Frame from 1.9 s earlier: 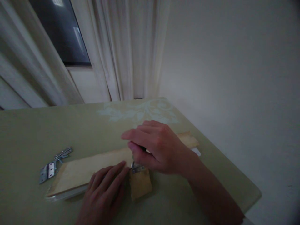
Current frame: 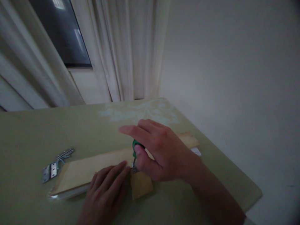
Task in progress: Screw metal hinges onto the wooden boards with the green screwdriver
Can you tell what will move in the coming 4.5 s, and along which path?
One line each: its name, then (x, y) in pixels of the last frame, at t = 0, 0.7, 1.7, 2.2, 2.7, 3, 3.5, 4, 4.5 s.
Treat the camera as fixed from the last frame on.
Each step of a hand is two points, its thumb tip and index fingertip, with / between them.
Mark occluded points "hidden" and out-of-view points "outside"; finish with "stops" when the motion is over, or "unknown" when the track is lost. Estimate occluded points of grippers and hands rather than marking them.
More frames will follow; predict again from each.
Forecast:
green-handled screwdriver: (136, 148) (139, 146) (137, 141) (134, 138) (130, 138) (134, 141) (132, 140) (136, 139) (135, 140)
left hand: (120, 180)/(129, 169) (121, 180)/(129, 169) (136, 156)/(139, 161) (137, 158)/(137, 159) (136, 158)/(136, 158) (136, 156)/(130, 162) (138, 157)/(134, 159) (137, 157)/(135, 160) (135, 155)/(133, 162)
right hand: (130, 144)/(125, 138) (130, 141)/(129, 134) (135, 138)/(126, 123) (124, 144)/(120, 123) (123, 146)/(120, 122) (119, 150)/(119, 123) (122, 147)/(120, 123) (124, 145)/(120, 123) (122, 148)/(120, 123)

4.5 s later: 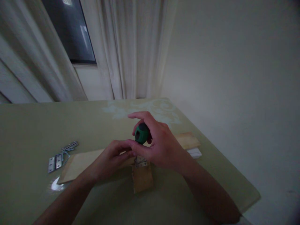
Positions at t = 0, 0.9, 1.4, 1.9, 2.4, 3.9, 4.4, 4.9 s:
green-handled screwdriver: (141, 136) (141, 137) (141, 136) (142, 137) (137, 136) (146, 136) (149, 134) (150, 133)
left hand: (139, 151)/(136, 158) (141, 154)/(138, 155) (141, 154)/(140, 153) (140, 154)/(141, 156) (138, 152)/(139, 156) (136, 158)/(136, 161) (127, 145)/(122, 150) unknown
right hand: (128, 143)/(127, 119) (128, 143)/(127, 119) (130, 141)/(127, 118) (129, 142)/(127, 118) (128, 143)/(127, 118) (134, 136)/(131, 116) (138, 133)/(135, 113) (139, 133)/(137, 114)

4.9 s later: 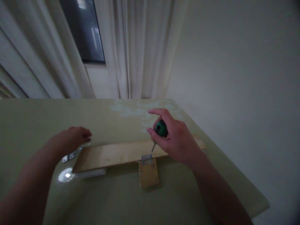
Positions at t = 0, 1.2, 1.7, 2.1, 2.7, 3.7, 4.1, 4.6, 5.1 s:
right hand: (149, 130)/(147, 113) (150, 130)/(155, 127) (152, 135)/(150, 132) (153, 130)/(153, 123) (150, 137)/(152, 126) (151, 135)/(149, 120) (149, 135)/(153, 114) stops

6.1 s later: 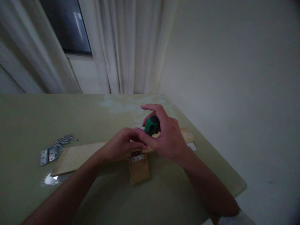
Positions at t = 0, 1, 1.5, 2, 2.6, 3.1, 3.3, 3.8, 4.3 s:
green-handled screwdriver: (151, 128) (152, 127) (153, 126) (153, 126) (153, 125) (154, 128) (155, 129) (154, 127) (158, 122)
left hand: (148, 148)/(146, 148) (149, 146)/(146, 148) (147, 142)/(147, 147) (147, 145)/(148, 149) (148, 143)/(148, 145) (149, 142)/(146, 147) (152, 147)/(149, 142) (148, 145)/(145, 144) (143, 150)/(141, 154)
right hand: (138, 129)/(141, 109) (138, 130)/(143, 107) (138, 129)/(145, 105) (139, 127)/(146, 104) (139, 127)/(145, 105) (138, 129)/(146, 104) (140, 128)/(148, 104) (139, 127)/(148, 104) (147, 121)/(151, 105)

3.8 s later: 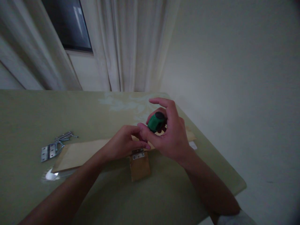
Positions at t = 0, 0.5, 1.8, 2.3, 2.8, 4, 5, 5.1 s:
green-handled screwdriver: (155, 125) (160, 121) (163, 123) (168, 126) (162, 143) (162, 148) (175, 111) (178, 107)
small wooden board with hinge: (140, 166) (140, 166) (143, 165) (143, 153) (141, 143) (141, 138) (129, 112) (129, 113)
left hand: (149, 143)/(145, 142) (143, 148)/(142, 152) (143, 150)/(140, 154) (142, 150)/(138, 153) (136, 132)/(134, 133) unknown
right hand: (140, 125)/(149, 102) (148, 119)/(153, 102) (153, 120)/(153, 105) (158, 120)/(158, 113) (142, 137)/(145, 137) (142, 131)/(145, 135) (181, 93)/(185, 102) (187, 92)/(192, 100)

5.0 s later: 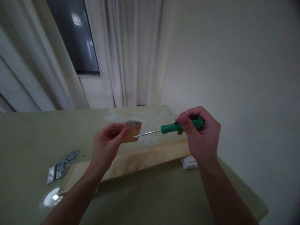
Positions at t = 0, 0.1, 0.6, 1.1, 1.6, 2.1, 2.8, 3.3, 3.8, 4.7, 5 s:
green-handled screwdriver: (172, 128) (175, 125) (177, 130) (175, 139) (151, 129) (141, 134) (144, 134) (144, 139) (140, 151) (149, 135) (154, 140)
small wooden board with hinge: (132, 131) (132, 132) (134, 134) (132, 132) (116, 124) (102, 119) (104, 127) (104, 128) (104, 122) (118, 130) (128, 137)
left hand: (132, 127)/(128, 127) (132, 127)/(129, 126) (135, 130)/(130, 129) (130, 129)/(127, 127) (114, 122)/(111, 120) (105, 119)/(104, 115) (109, 123)/(112, 116) (112, 123)/(113, 119) (107, 122)/(109, 120) (123, 128)/(122, 126) (129, 131)/(124, 134)
right hand: (175, 113)/(181, 120) (180, 112)/(186, 118) (188, 119)/(192, 125) (176, 137)/(183, 137) (161, 128)/(163, 133) (146, 132)/(148, 147) (139, 139)/(144, 136) (135, 143)/(146, 138) (137, 139)/(134, 154) (147, 139)/(150, 136) (158, 146)/(149, 134)

